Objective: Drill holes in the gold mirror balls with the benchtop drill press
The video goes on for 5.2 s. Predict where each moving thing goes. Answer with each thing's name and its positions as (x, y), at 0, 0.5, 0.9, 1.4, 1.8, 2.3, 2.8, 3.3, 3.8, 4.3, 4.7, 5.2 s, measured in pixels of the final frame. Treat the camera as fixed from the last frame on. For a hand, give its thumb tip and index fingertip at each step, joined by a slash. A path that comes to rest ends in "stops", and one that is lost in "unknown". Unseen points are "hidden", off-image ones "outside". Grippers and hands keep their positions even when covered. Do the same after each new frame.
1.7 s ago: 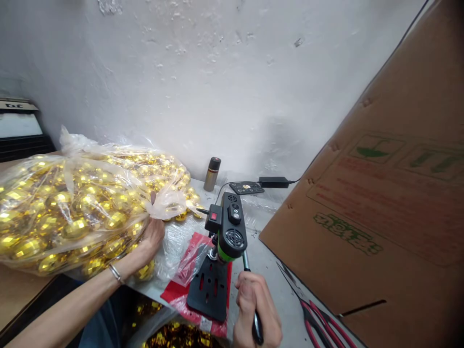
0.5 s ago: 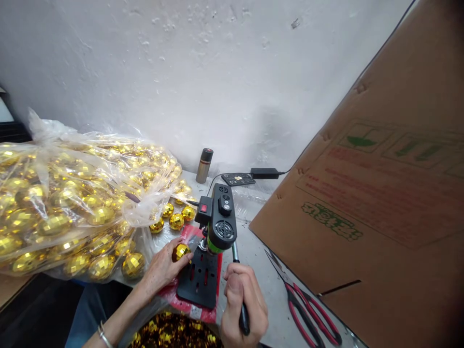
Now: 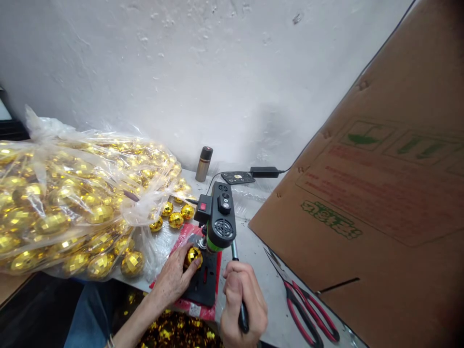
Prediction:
drill press lever with black grip: (239, 291) (250, 282) (248, 285) (247, 287) (241, 292) (237, 292) (236, 294) (235, 296) (230, 295) (241, 286) (241, 290) (247, 285)
gold mirror ball: (194, 258) (193, 262) (199, 267) (200, 267) (203, 262) (201, 261) (200, 260) (200, 261) (199, 263) (186, 304) hidden hidden
gold mirror ball: (175, 220) (175, 220) (175, 220) (175, 220) (175, 220) (175, 220) (175, 220) (175, 220) (175, 220) (175, 220) (179, 225) (195, 260)
left hand: (196, 258)/(194, 245) (195, 267)/(193, 248) (199, 280)/(201, 255) (200, 280)/(202, 255) (204, 280)/(205, 258) (203, 280)/(205, 259) (204, 281)/(205, 258) (203, 280)/(205, 258) (205, 278)/(205, 259) (182, 234)/(176, 221) (183, 222)/(180, 219) (199, 267)/(194, 248)
right hand: (231, 276)/(222, 293) (241, 256)/(231, 279) (238, 261)/(226, 277) (237, 265)/(227, 280) (235, 273)/(222, 296) (234, 280)/(218, 299) unknown

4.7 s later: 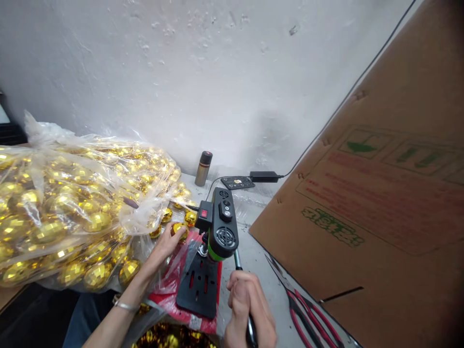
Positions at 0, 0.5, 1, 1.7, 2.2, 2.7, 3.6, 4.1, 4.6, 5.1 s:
drill press lever with black grip: (245, 304) (251, 299) (249, 302) (240, 307) (240, 307) (238, 308) (225, 304) (251, 295) (244, 301) (251, 298)
gold mirror ball: (179, 231) (195, 269) (200, 276) (203, 274) (203, 274) (202, 275) (201, 277) (198, 292) (204, 336) hidden
gold mirror ball: (156, 231) (156, 231) (156, 231) (156, 231) (156, 231) (156, 231) (156, 231) (156, 231) (161, 231) (192, 263)
left hand: (183, 228)/(180, 225) (199, 275)/(194, 255) (202, 286)/(202, 262) (209, 287)/(205, 268) (207, 288)/(205, 266) (208, 287)/(205, 264) (209, 286)/(206, 265) (205, 313)/(200, 268) (169, 234)/(168, 219) (198, 265)/(191, 251)
right hand: (239, 280)/(225, 303) (242, 275)/(230, 294) (241, 278)/(228, 296) (235, 295)/(219, 311) (236, 296)/(220, 310) (236, 296)/(220, 308) (225, 302)/(212, 305) (243, 270)/(229, 288) (237, 282)/(229, 307) (240, 272)/(230, 294)

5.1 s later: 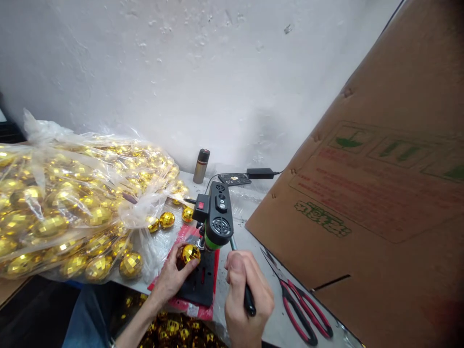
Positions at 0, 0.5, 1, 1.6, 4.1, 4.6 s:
drill press lever with black grip: (243, 280) (241, 283) (239, 287) (234, 291) hidden (244, 280)
gold mirror ball: (190, 255) (197, 268) (200, 266) (201, 267) hidden hidden
gold mirror ball: (167, 220) (167, 220) (167, 220) (167, 220) (177, 219) (195, 256)
left hand: (196, 258)/(189, 245) (198, 279)/(197, 257) (204, 279)/(202, 261) (204, 280)/(203, 261) (181, 225)/(175, 217) (197, 269)/(194, 248)
right hand: (233, 258)/(224, 277) (233, 264)/(223, 279) (231, 271)/(221, 291) (229, 281)/(215, 295) unknown

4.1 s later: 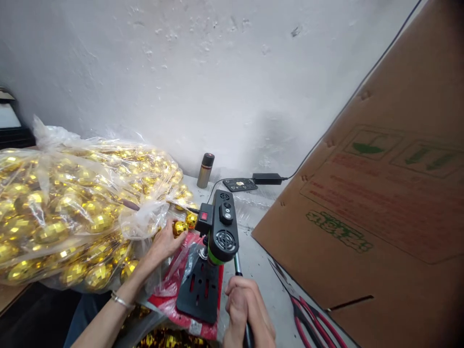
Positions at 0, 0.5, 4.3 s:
drill press lever with black grip: hidden (252, 303) (243, 309)
gold mirror ball: (179, 228) (196, 273) hidden
gold mirror ball: (156, 230) (156, 230) (166, 232)
left hand: (183, 232)/(178, 223) (200, 280)/(196, 257) (171, 235)/(169, 225)

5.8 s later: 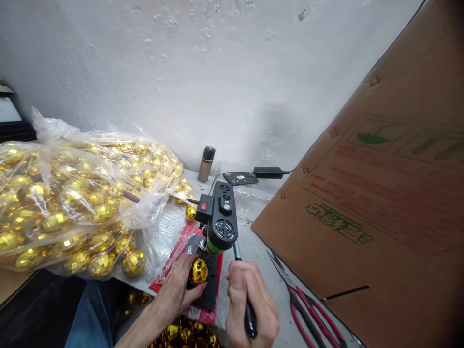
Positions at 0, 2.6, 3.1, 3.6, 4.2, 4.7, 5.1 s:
gold mirror ball: (199, 271) (203, 280) hidden hidden hidden hidden hidden
gold mirror ball: (191, 213) (191, 213) (185, 227) (177, 245) (197, 267) (202, 268) (203, 269)
left hand: (202, 282)/(202, 258) (203, 302)/(203, 266) unknown

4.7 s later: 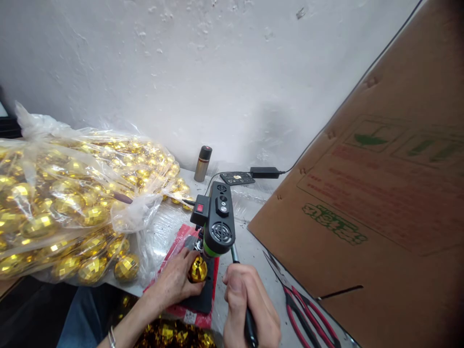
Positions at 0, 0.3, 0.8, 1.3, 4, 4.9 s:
drill press lever with black grip: (244, 299) (243, 297) (234, 301) (233, 302) hidden (247, 294)
gold mirror ball: hidden hidden hidden hidden (164, 242) (194, 269)
left hand: (202, 281)/(203, 262) (204, 283)/(202, 263) (204, 283)/(202, 264) (202, 284)/(201, 265) (165, 251)/(170, 232) (196, 280)/(195, 256)
right hand: (234, 274)/(220, 295) (234, 274)/(221, 300) (230, 289)/(213, 309) (231, 289)/(213, 311) unknown

